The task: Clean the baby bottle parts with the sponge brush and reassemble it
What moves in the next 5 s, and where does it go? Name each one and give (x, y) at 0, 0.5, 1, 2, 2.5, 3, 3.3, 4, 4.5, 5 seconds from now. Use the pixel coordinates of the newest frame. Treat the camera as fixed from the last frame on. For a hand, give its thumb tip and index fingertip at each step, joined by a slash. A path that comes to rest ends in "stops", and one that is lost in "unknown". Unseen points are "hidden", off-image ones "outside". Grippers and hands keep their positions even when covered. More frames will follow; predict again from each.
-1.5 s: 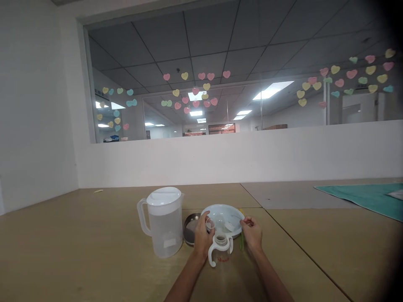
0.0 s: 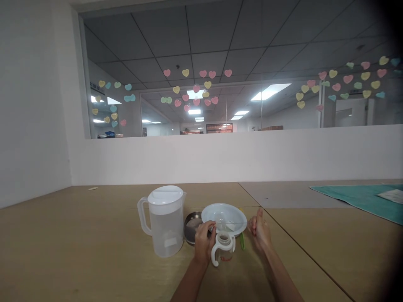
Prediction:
yellow sponge brush with green handle: (242, 237) (242, 237) (242, 237) (242, 237) (242, 237) (242, 237) (242, 237) (246, 224) (265, 214) (239, 209)
clear bottle nipple with straw: (218, 225) (217, 225) (217, 224) (219, 224) (209, 221) (207, 221) (205, 221) (203, 225) (198, 221) (205, 221)
left hand: (213, 227)/(215, 224) (213, 227)/(215, 223) (214, 227)/(215, 222) (215, 229)/(217, 224) (209, 223)/(211, 220) (210, 224)/(207, 216) (209, 223)/(204, 213) (212, 222)/(204, 221) (207, 220)/(194, 212) (208, 219)/(201, 211)
right hand: (261, 209)/(256, 228) (261, 209)/(257, 228) (263, 210)/(258, 229) (259, 210)/(256, 229) (272, 212)/(263, 228) (261, 222)/(259, 216) (248, 229)/(251, 228) (245, 231)/(247, 236) (265, 225)/(264, 226) (249, 223)/(247, 218)

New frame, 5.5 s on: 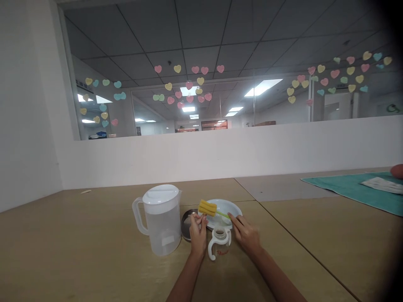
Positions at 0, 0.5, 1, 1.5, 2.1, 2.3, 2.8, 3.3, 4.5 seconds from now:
yellow sponge brush with green handle: (216, 212) (220, 214) (221, 217) (225, 212) (231, 207) (230, 207) (232, 205) (233, 203) (227, 217)
clear bottle nipple with straw: (199, 218) (198, 213) (194, 213) (191, 213) (193, 212) (194, 213) (194, 214) (192, 216) (193, 219)
left hand: (205, 218)/(202, 219) (201, 216)/(194, 210) (196, 216)/(189, 208) (194, 217)/(190, 209) (194, 215)/(189, 209) (193, 217)/(190, 213) (193, 217)/(190, 207) (193, 218)/(189, 209) (202, 226)/(203, 229)
right hand: (235, 222)/(228, 214) (237, 220)/(236, 219) (237, 218)/(237, 220) (241, 217)/(241, 219) (249, 217)/(245, 215) (249, 217)/(245, 216) (248, 216)/(246, 215) (247, 219)/(243, 211) (243, 221)/(239, 218)

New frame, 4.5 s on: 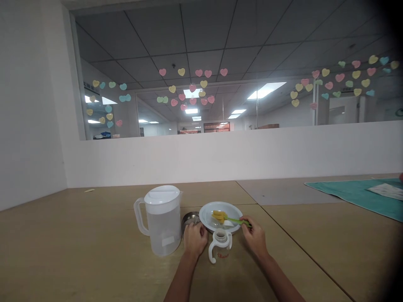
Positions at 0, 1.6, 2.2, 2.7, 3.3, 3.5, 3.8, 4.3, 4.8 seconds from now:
clear bottle nipple with straw: (194, 221) (189, 231) hidden hidden hidden hidden hidden hidden hidden
clear plastic bottle cap: (215, 217) (208, 220) (203, 221) (207, 225) (206, 220) (197, 217) (194, 217) (189, 222) (189, 219)
left hand: (203, 227)/(204, 231) (209, 221)/(208, 213) (207, 221)/(202, 213) (206, 218)/(206, 216) (208, 223)/(204, 213) (200, 218)/(193, 211) (194, 220)/(193, 211) (189, 224)/(188, 222) (192, 222)/(192, 222)
right hand: (244, 224)/(240, 221) (246, 221)/(243, 219) (254, 220)/(251, 217) (245, 222)/(243, 220) (245, 221)/(244, 218) (245, 221)/(243, 218) (249, 220)/(248, 218) (249, 220)/(248, 218) (255, 221)/(253, 219)

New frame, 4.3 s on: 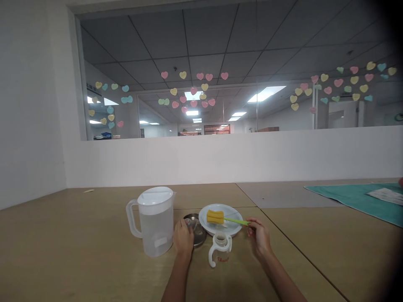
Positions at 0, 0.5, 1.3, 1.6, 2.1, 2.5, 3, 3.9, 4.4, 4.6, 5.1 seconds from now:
yellow sponge brush with green handle: (225, 220) (231, 219) (238, 216) (237, 217) (226, 222) (234, 215) (235, 215) (237, 222) (230, 227) (230, 225) (230, 218)
white bottle collar ring: (224, 225) (224, 225) (224, 225) (224, 225) (224, 225) (224, 225) (224, 225) (224, 225) (212, 226) stops
left hand: (188, 226)/(188, 224) (191, 224)/(191, 224) (219, 221)/(221, 221) (214, 218)/(218, 218) (204, 221)/(206, 214) (189, 222)/(191, 214) (194, 225)/(193, 222) (193, 229)/(197, 224) (208, 228)/(211, 223) (209, 228)/(210, 222) (210, 230)/(208, 223)
right hand: (249, 223)/(247, 220) (254, 224)/(252, 222) (257, 221)/(254, 222) (257, 218)/(256, 221) (249, 221)/(249, 222) (257, 222)/(257, 222) (259, 223)/(259, 223) (247, 227)/(244, 225) (249, 222)/(247, 220) (251, 222)/(249, 219) (254, 222)/(253, 220)

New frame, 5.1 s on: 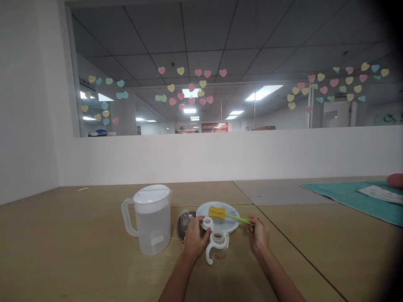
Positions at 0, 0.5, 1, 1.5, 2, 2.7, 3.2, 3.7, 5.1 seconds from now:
yellow sponge brush with green handle: (227, 216) (230, 212) (228, 218) (230, 217) (229, 219) (235, 211) (233, 218) (220, 222) (242, 226)
baby bottle with white handles: (218, 247) (218, 247) (218, 247) (218, 247) (223, 247) (209, 229) (202, 226) (201, 225) (225, 248)
white bottle collar ring: (207, 223) (204, 219) (197, 219) (195, 229) (194, 233) stops
left hand: (207, 228)/(205, 221) (203, 225)/(201, 217) (197, 225)/(198, 214) (197, 233)/(195, 224) (221, 247)/(219, 234) (214, 234)/(205, 221) (204, 229)/(212, 219) (207, 231)/(217, 223) (226, 258)/(221, 231)
right hand: (251, 219)/(250, 217) (250, 217)/(250, 217) (251, 220)/(250, 220) (253, 221)/(253, 220) (252, 221)/(252, 220) (251, 219)/(252, 216) (251, 215)/(255, 214) (237, 220)/(239, 219) (242, 226)/(239, 221)

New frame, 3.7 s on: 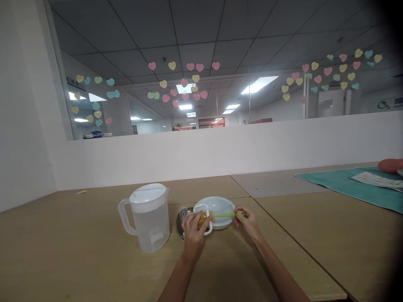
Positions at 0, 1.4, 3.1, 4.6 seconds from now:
yellow sponge brush with green handle: (217, 216) (239, 219) (230, 202) (230, 202)
baby bottle with white handles: (199, 221) (223, 241) (220, 239) (220, 239)
clear bottle nipple with straw: hidden hidden (191, 215) (205, 216)
left hand: (204, 226)/(213, 218) (224, 250)/(218, 225) (194, 210)/(193, 211) (205, 219)/(208, 217)
right hand: (234, 214)/(235, 212) (239, 219)/(237, 214) (239, 214)/(236, 212) (233, 187)/(225, 203)

